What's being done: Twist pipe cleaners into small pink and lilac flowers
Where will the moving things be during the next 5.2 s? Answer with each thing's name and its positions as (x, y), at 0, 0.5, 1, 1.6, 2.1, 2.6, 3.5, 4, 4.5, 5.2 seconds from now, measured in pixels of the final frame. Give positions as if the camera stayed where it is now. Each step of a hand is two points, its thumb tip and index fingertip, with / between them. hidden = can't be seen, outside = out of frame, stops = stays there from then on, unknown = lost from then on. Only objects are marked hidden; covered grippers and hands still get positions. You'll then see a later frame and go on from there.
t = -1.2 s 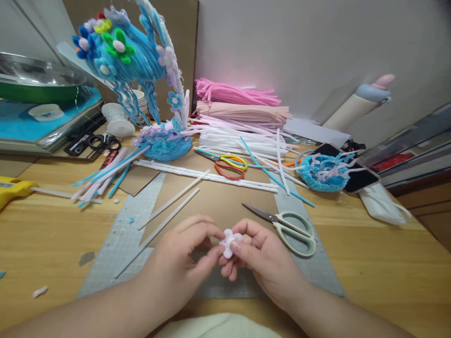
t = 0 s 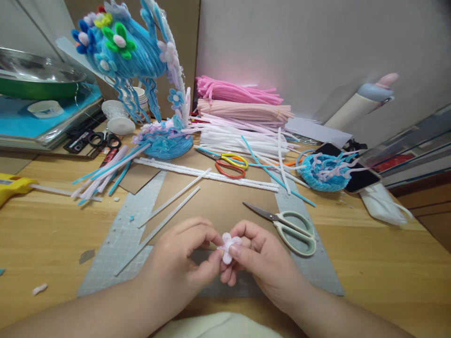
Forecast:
pale pink pipe cleaner flower: (229, 248) (231, 240) (231, 238) (228, 249) (227, 254) (231, 271) (232, 245) (232, 242) (232, 243) (229, 239)
left hand: (220, 246)/(223, 251) (219, 243)/(224, 244) (222, 246)/(221, 251) (229, 243)/(225, 240) (233, 242)/(224, 250) (239, 262)/(229, 264) (223, 243)/(230, 244) (219, 248)/(230, 250) (231, 254)/(234, 238) (229, 251)/(224, 236)
right hand: (228, 245)/(230, 245) (231, 240)/(232, 234) (235, 245)/(231, 230) (229, 245)/(233, 231) (225, 245)/(229, 247) (228, 265)/(231, 261) (231, 241)/(232, 245) (231, 235)/(231, 238) (228, 243)/(234, 235) (229, 245)/(227, 244)

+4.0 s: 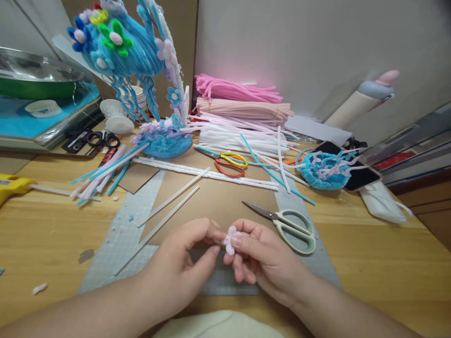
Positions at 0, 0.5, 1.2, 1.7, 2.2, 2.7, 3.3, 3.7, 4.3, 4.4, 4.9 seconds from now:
pale pink pipe cleaner flower: (231, 240) (231, 242) (228, 238) (233, 235) (237, 234) (229, 239) (229, 233) (206, 236) (228, 226) (230, 226) (233, 225)
left hand: (218, 247)/(229, 249) (230, 253)/(234, 237) (228, 250)/(223, 234) (222, 248)/(223, 240) (217, 245)/(232, 240) (226, 237)/(235, 237) (223, 238)/(225, 243) (226, 239)/(220, 246) (216, 228)/(226, 232) (216, 229)/(226, 230) (217, 229)/(216, 232)
right hand: (230, 234)/(231, 237) (228, 241)/(233, 234) (228, 244)/(226, 243) (233, 239)/(228, 242) (234, 232)/(228, 235) (229, 245)/(227, 245) (230, 250)/(225, 237) (226, 246)/(223, 234) (234, 237)/(231, 216) (230, 242)/(231, 217) (237, 241)/(237, 211)

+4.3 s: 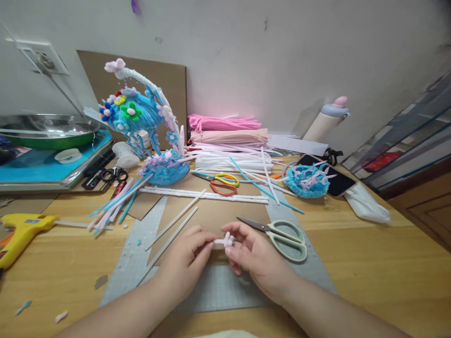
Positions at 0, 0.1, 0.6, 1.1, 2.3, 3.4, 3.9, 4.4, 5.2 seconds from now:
pale pink pipe cleaner flower: (226, 241) (228, 241) (230, 240) (229, 256) (242, 263) (219, 215) stops
left hand: (214, 244)/(223, 246) (214, 244)/(223, 245) (214, 244)/(214, 247) (217, 254)/(223, 256) (228, 270)/(224, 274) (209, 256)/(214, 234) unknown
right hand: (226, 247)/(224, 231) (223, 253)/(224, 232) (228, 251)/(229, 226) (225, 255)/(230, 262) (228, 267)/(233, 272) (216, 155)/(214, 149) unknown

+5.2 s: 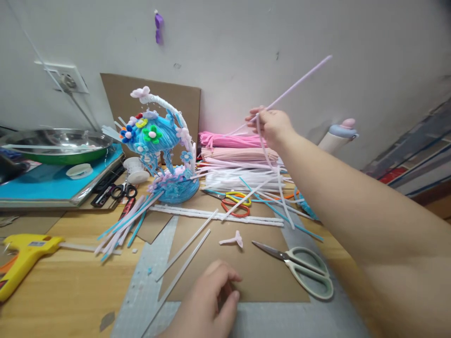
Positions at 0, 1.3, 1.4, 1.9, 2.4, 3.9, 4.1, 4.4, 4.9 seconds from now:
lilac pipe cleaner: (280, 99) (248, 160) (247, 163) (255, 166) (262, 186) (269, 243) (252, 254) (289, 316) (245, 263)
bent pale pink pipe cleaner: (263, 146) (244, 177) (246, 180) (234, 170) (221, 159) hidden hidden hidden hidden
left hand: (232, 297)/(243, 289) (239, 294)/(251, 271) (245, 280)/(253, 244) unknown
right hand: (259, 109)/(252, 114) (256, 159)/(250, 154) (254, 164)/(247, 158) (262, 167)/(256, 164) (281, 199)/(269, 201) (350, 212)/(342, 215) unknown

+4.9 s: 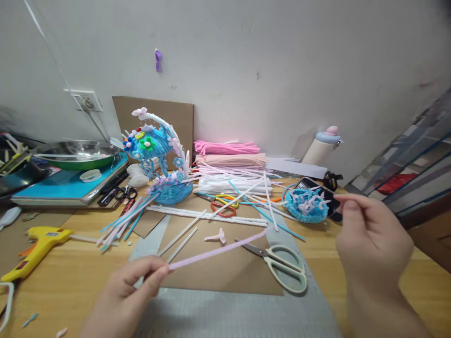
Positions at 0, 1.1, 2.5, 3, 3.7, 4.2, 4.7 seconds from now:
lilac pipe cleaner: (217, 252) (261, 273) (263, 271) (254, 280) (255, 278) (254, 275) (238, 256)
pair of translucent glue sticks: (182, 240) (195, 224) (177, 238) (227, 253) (227, 267) (230, 269) (219, 252)
left hand: (169, 270)/(166, 285) (186, 232)/(186, 237) (185, 247)/(192, 255) (222, 264)/(222, 284) (224, 279)/(228, 296) (228, 278)/(233, 295) (220, 259)/(220, 278)
right hand: (341, 209)/(327, 199) (237, 273)/(229, 281) (236, 262)/(232, 274) (229, 274)/(229, 290) (243, 247)/(234, 252) (245, 255)/(238, 257) (239, 256)/(234, 265)

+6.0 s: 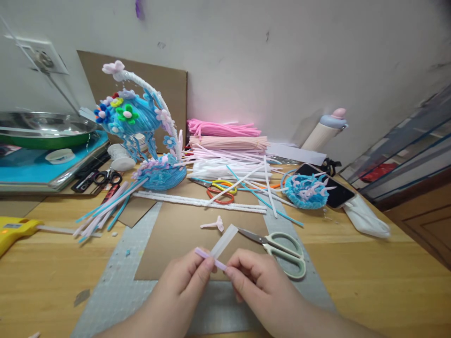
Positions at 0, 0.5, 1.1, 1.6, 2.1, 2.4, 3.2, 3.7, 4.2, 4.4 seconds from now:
lilac pipe cleaner: (218, 264) (216, 274) (218, 283) (210, 267) (220, 326) (217, 277) (211, 269) outside (209, 276) (207, 258)
pair of translucent glue sticks: (221, 246) (227, 258) (236, 286) (214, 265) outside (228, 315) (217, 260) outside (223, 270) (221, 247)
left hand: (215, 260)/(216, 282) (218, 263)/(216, 295) (215, 292)/(212, 307) (213, 257)/(213, 285) (228, 336)/outside (214, 290)/(207, 313) (212, 258)/(209, 287) outside (216, 284)/(205, 307) (212, 253)/(207, 277)
right hand: (224, 269)/(228, 287) (222, 280)/(225, 295) (223, 290)/(228, 294) (223, 283)/(215, 292) (225, 324)/(234, 331) (224, 286)/(224, 290) (219, 283)/(217, 291) outside (222, 279)/(224, 287) (220, 267)/(218, 273)

